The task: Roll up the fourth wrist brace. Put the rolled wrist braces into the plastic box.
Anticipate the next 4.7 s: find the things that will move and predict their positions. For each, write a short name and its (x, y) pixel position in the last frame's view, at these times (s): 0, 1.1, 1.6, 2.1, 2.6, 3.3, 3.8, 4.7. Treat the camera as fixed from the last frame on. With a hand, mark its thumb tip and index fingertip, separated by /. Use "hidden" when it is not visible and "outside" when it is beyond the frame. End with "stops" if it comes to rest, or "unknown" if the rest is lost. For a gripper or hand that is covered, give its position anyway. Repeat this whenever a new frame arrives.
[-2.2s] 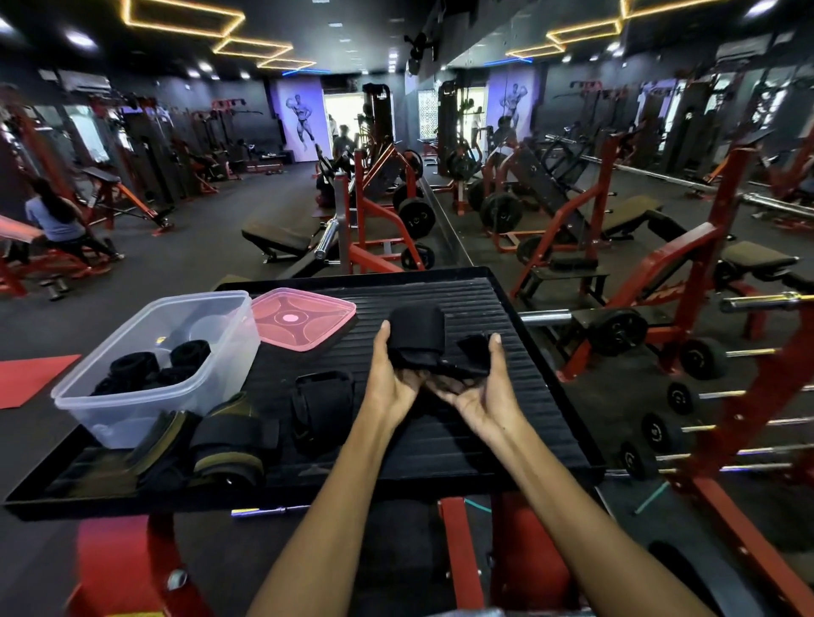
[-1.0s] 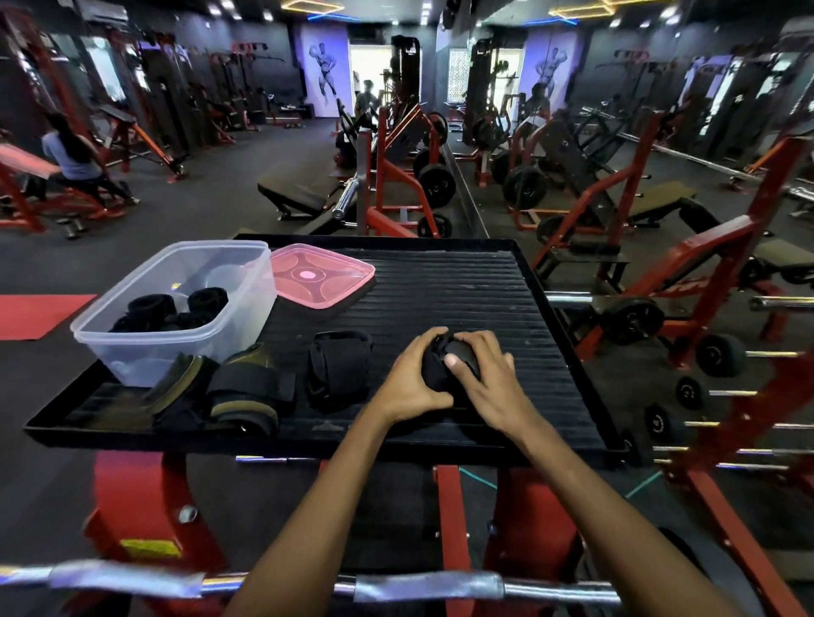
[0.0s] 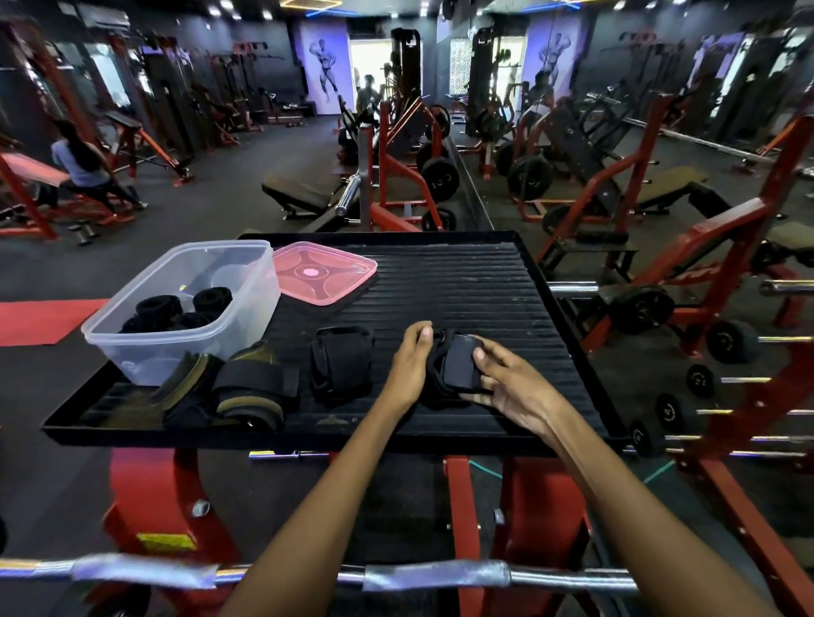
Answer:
black wrist brace: (454, 365) (440, 365) (415, 362) (395, 371) stops
olive and black wrist brace: (188, 388) (188, 388) (188, 388) (188, 388) (179, 390) (193, 372) (91, 217) (183, 292)
olive and black wrist brace: (253, 389) (253, 389) (253, 389) (253, 389) (250, 382) (280, 361) (206, 239) (240, 284)
left hand: (431, 331)/(438, 329) (416, 338)/(409, 334) (416, 369)/(392, 331) (364, 396)/(349, 362) (179, 406)/(136, 388) (203, 391)/(189, 368) (104, 233)/(85, 210) (181, 289)/(182, 272)
right hand: (473, 351)/(462, 341) (454, 371)/(453, 345) (441, 371)/(431, 335) (420, 379)/(417, 338) (248, 394)/(266, 359) (228, 368)/(264, 354) (143, 226)/(187, 215) (204, 284)/(224, 277)

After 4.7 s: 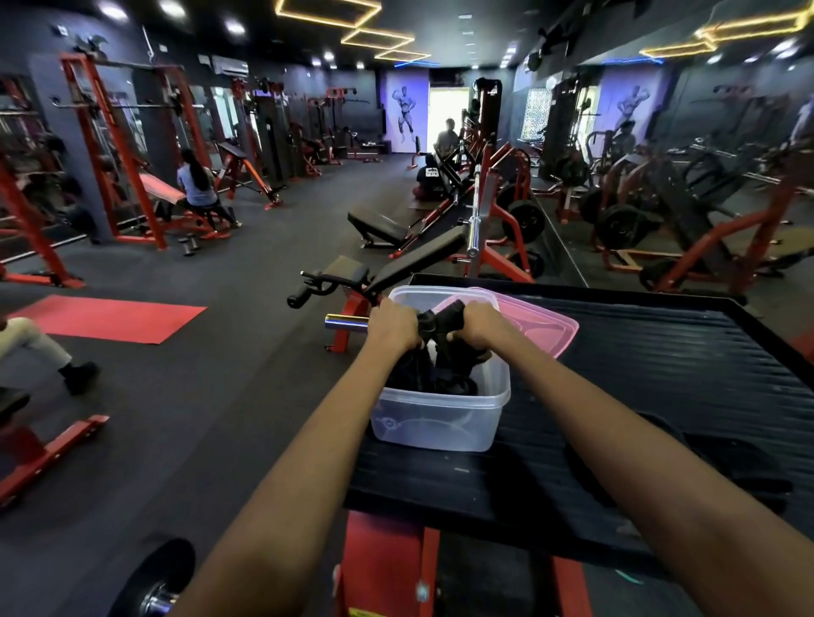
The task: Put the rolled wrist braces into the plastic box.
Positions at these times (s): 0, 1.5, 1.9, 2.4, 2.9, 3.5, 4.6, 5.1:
black wrist brace: (741, 473) (741, 473) (741, 473) (729, 475) (725, 418) (518, 284) (458, 291) (455, 309)
black wrist brace: (630, 455) (630, 455) (630, 455) (642, 453) (633, 404) (436, 266) (422, 315) (421, 326)
olive and black wrist brace: (452, 333) (476, 361) (459, 349) stops
left hand: (418, 338)/(411, 318) (480, 346)/(485, 329) (656, 465)/(593, 400) (690, 512)/(617, 408) (680, 441)/(619, 382) (450, 297)/(428, 245) (429, 310)/(407, 294) (430, 315)/(420, 298)
right hand: (445, 335)/(456, 328) (511, 337)/(509, 323) (700, 399)/(696, 372) (729, 526)/(719, 422) (704, 446)/(729, 382) (494, 312)/(529, 263) (444, 308)/(475, 285) (454, 321)/(470, 285)

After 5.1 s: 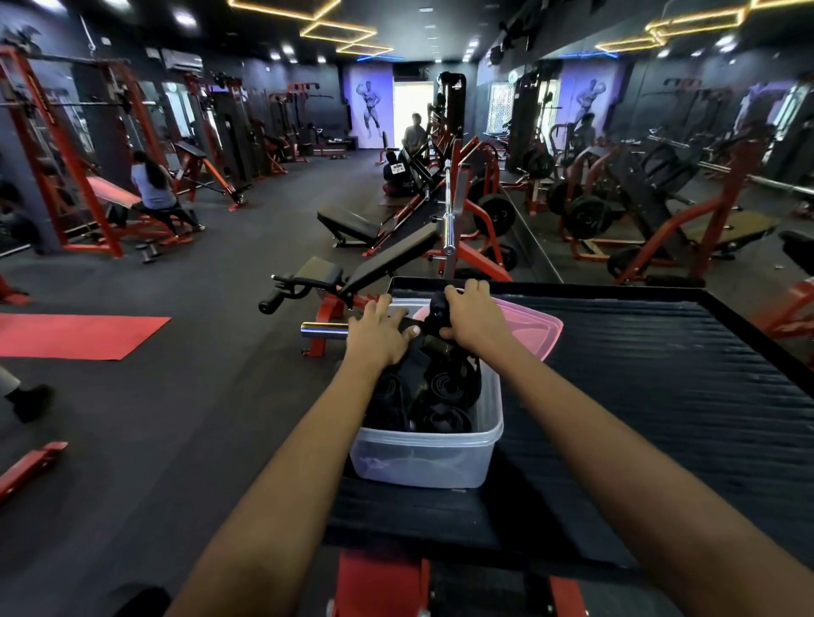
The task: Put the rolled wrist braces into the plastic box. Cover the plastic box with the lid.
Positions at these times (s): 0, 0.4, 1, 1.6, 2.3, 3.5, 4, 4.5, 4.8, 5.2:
black wrist brace: (440, 317) (439, 316) (441, 327) (439, 338) (455, 339) (455, 339) hidden hidden hidden hidden
pink plastic lid: (499, 329) (499, 329) (499, 329) (499, 329) (499, 329) (542, 312) (478, 247) (455, 277) (419, 330) (424, 349)
left hand: (414, 325)/(403, 306) (413, 324)/(397, 306) (406, 339)/(396, 308) (407, 344)/(396, 316) (389, 360)/(369, 329) (391, 374)/(358, 348) (482, 264)/(476, 283) (411, 290)/(409, 298) (375, 337)/(358, 320) (366, 345)/(358, 333)
right hand: (440, 330)/(454, 291) (442, 332)/(449, 299) (456, 325)/(452, 316) (448, 329)/(444, 329) (488, 320)/(485, 308) (563, 319)/(544, 296) (553, 233)/(541, 197) (531, 248)/(534, 244) (503, 328)/(493, 320) (501, 354)/(504, 338)

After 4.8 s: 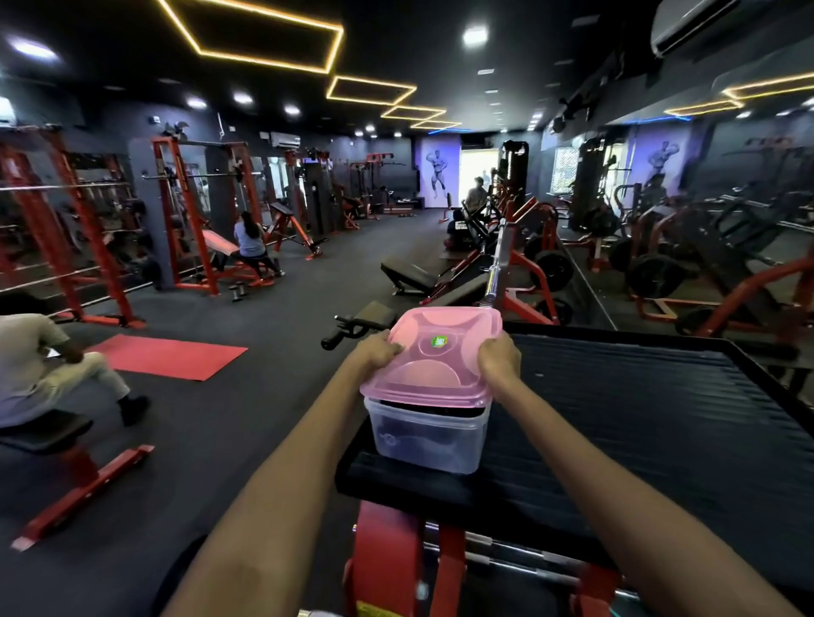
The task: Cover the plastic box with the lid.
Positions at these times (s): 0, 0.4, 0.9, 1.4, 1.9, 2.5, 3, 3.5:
pink plastic lid: (438, 349) (441, 365) (443, 369) (447, 368) (450, 377) (450, 381) (444, 367) (441, 363)
left hand: (399, 346)/(390, 335) (394, 354)/(390, 347) (381, 373)/(380, 365) (404, 328)/(395, 336) (409, 326)/(406, 333) (419, 324)/(410, 332) (388, 370)/(385, 371) (393, 364)/(375, 375)
right hand: (496, 344)/(492, 341) (495, 367)/(503, 357) (493, 361)/(508, 379) (490, 326)/(501, 341) (492, 334)/(497, 337) (432, 322)/(466, 340) (493, 356)/(506, 365) (479, 360)/(499, 378)

